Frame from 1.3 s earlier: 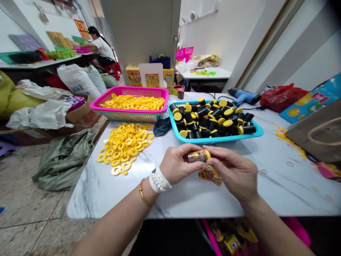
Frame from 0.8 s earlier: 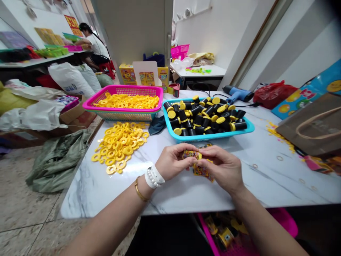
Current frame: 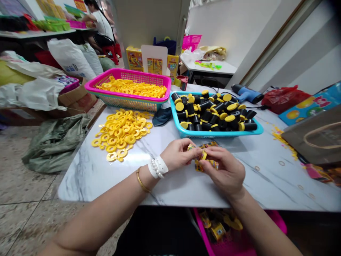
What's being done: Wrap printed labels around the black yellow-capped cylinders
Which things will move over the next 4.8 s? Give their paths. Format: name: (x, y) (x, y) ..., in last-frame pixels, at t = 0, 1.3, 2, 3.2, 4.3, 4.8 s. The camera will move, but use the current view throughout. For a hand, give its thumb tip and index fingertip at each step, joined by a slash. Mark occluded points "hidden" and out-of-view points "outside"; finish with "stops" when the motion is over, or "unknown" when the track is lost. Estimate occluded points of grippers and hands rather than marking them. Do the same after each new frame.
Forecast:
black cylinder with yellow cap: (199, 154) hidden (230, 243) hidden hidden hidden
yellow printed label sleeve: (194, 151) hidden (229, 244) hidden hidden hidden
black cylinder with yellow cap: hidden hidden hidden hidden (190, 116) (193, 124)
yellow printed label sleeve: hidden hidden (202, 152) (196, 139) (177, 123) (179, 125)
left hand: (206, 151)/(198, 155) (207, 147)/(197, 151) (205, 156)/(201, 156) (194, 134)/(191, 140) (176, 120)/(174, 123) (176, 122)/(175, 125)

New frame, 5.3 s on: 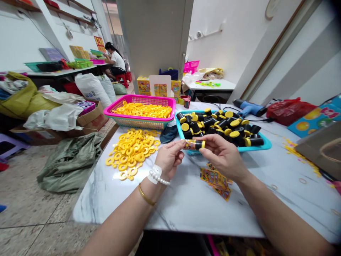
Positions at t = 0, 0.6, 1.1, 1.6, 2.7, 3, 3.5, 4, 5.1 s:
black cylinder with yellow cap: (199, 144) (197, 154) (198, 151) (198, 151) (201, 152) (199, 153) (200, 151) (202, 158) hidden
yellow printed label sleeve: (190, 144) (193, 153) (194, 150) (195, 150) (198, 151) (197, 152) (197, 150) (200, 158) hidden
left hand: (188, 140)/(186, 144) (205, 157)/(200, 149) (207, 158)/(201, 150) (202, 153)/(198, 147) (199, 146)/(193, 153) (201, 148)/(194, 155) (198, 145)/(195, 146) (200, 149)/(198, 160) (210, 172)/(205, 174)
right hand: (201, 150)/(198, 142) (202, 159)/(196, 147) (203, 159)/(203, 147) (200, 157)/(199, 147) (203, 160)/(203, 150) (202, 161)/(202, 152) (202, 159)/(203, 147) (209, 158)/(208, 154) unknown

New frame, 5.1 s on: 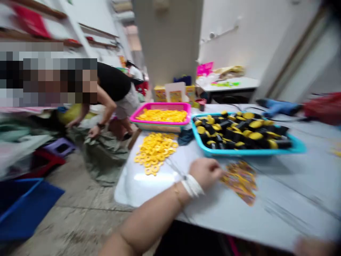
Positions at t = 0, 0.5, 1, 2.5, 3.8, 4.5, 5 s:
black cylinder with yellow cap: hidden hidden hidden hidden (226, 175) (215, 188) (212, 188)
yellow printed label sleeve: hidden hidden (225, 165) (225, 163) (211, 152) (209, 152) (212, 153)

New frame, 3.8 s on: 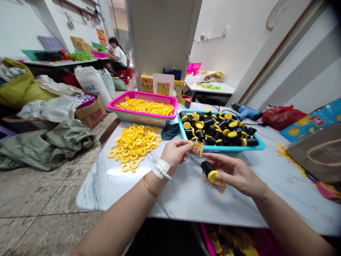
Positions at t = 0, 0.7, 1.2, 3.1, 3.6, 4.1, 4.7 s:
black cylinder with yellow cap: (209, 171) (197, 185) (194, 185) outside outside outside (207, 195)
yellow printed label sleeve: (197, 149) (193, 149) (196, 150) (204, 159) (206, 162) (208, 165) (204, 163)
left hand: (197, 143)/(194, 147) (188, 148)/(195, 141) (192, 152)/(191, 143) (207, 159)/(201, 154) unknown
right hand: (212, 172)/(202, 155) (198, 187)/(193, 168) (195, 191)/(190, 168) outside unknown

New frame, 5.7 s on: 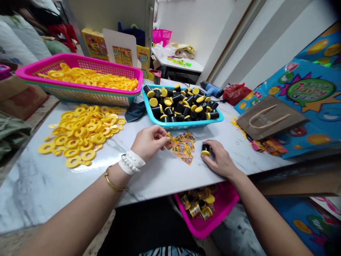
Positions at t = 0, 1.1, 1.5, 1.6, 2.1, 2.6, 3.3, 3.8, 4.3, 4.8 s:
black cylinder with yellow cap: (206, 150) (171, 150) (173, 156) (174, 155) (170, 157) (174, 170) stops
yellow printed label sleeve: (170, 141) (168, 166) (166, 172) (165, 172) (157, 161) (158, 135) (156, 133) (157, 127) (160, 125) (156, 125)
left hand: (171, 138)/(167, 139) (176, 156)/(173, 143) (178, 165)/(178, 156) (178, 165)/(177, 156) (164, 155)/(163, 150) (159, 129)/(158, 130) (155, 125)/(154, 126) (158, 120)/(153, 123) (166, 125)/(161, 132) (159, 121)/(152, 124)
right hand: (203, 154)/(202, 145) (176, 154)/(173, 148) (174, 158)/(172, 154) (174, 158)/(174, 156) (172, 163)/(167, 154) (165, 143)/(169, 150) (161, 142)/(163, 149) (157, 127)/(160, 124) (160, 117)/(162, 127) (177, 174)/(166, 164)

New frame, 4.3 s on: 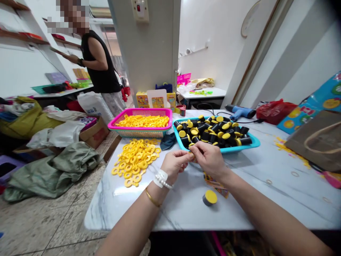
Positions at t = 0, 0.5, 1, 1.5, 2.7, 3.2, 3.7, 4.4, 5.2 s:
black cylinder with yellow cap: (210, 198) (210, 198) (206, 153) (201, 154) (207, 157) (208, 160) (199, 161) (198, 163) (202, 169)
yellow printed label sleeve: (192, 154) (188, 153) (190, 153) (191, 154) (194, 155) (192, 157) (191, 160) (194, 161) (201, 168)
left hand: (197, 154)/(193, 159) (190, 150)/(184, 152) (192, 152)/(190, 153) (189, 151)/(188, 154) (191, 148)/(190, 154) (203, 166)/(197, 158) (201, 166)/(197, 162) (204, 160)/(200, 161) (203, 159)/(201, 168)
right hand: (191, 147)/(193, 155) (214, 204)/(201, 191) (206, 156)/(201, 148) (200, 158)/(198, 149) (204, 161)/(206, 153) (205, 167)/(206, 154) (202, 171)/(199, 159) (200, 167)/(201, 164) (208, 169)/(207, 166)

